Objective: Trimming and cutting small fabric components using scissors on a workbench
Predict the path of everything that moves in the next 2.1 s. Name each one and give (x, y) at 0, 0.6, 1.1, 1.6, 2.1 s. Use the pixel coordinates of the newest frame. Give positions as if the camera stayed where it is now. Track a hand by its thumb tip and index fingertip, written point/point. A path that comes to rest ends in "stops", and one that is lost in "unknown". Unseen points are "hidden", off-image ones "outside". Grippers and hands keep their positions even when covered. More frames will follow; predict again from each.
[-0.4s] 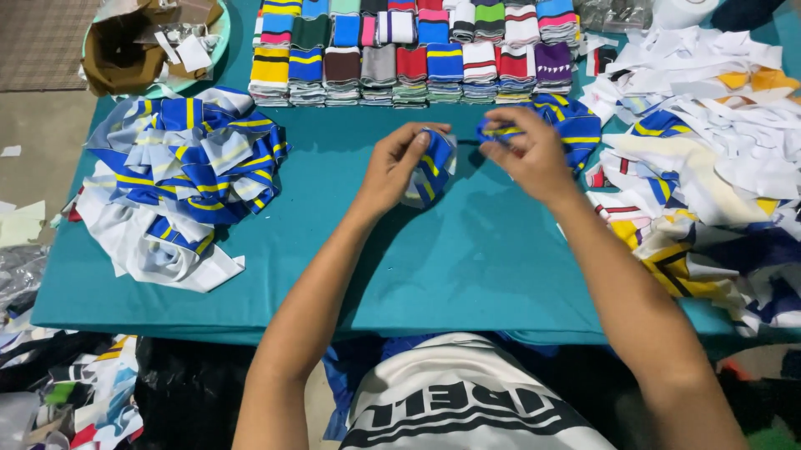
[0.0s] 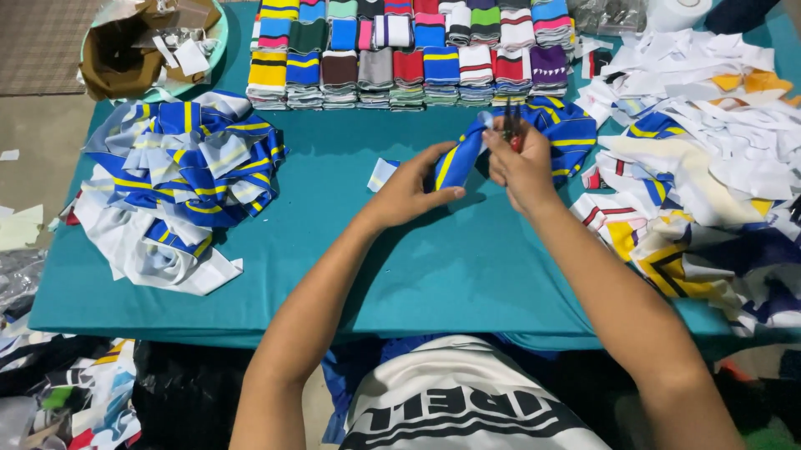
blue and yellow striped fabric strip: (453, 160) (455, 162) (353, 141) (245, 189) (245, 189)
blue and yellow striped fabric strip: hidden hidden (493, 139) (493, 139) (489, 155)
left hand: (463, 193)/(460, 143) (445, 163)/(467, 139) (334, 106)/(331, 62) (221, 115)/(187, 112) (450, 186)/(444, 166)
right hand: (485, 130)/(491, 126) (473, 137)/(475, 119) (494, 129)/(492, 128) (485, 133)/(489, 127) (484, 142)/(488, 136)

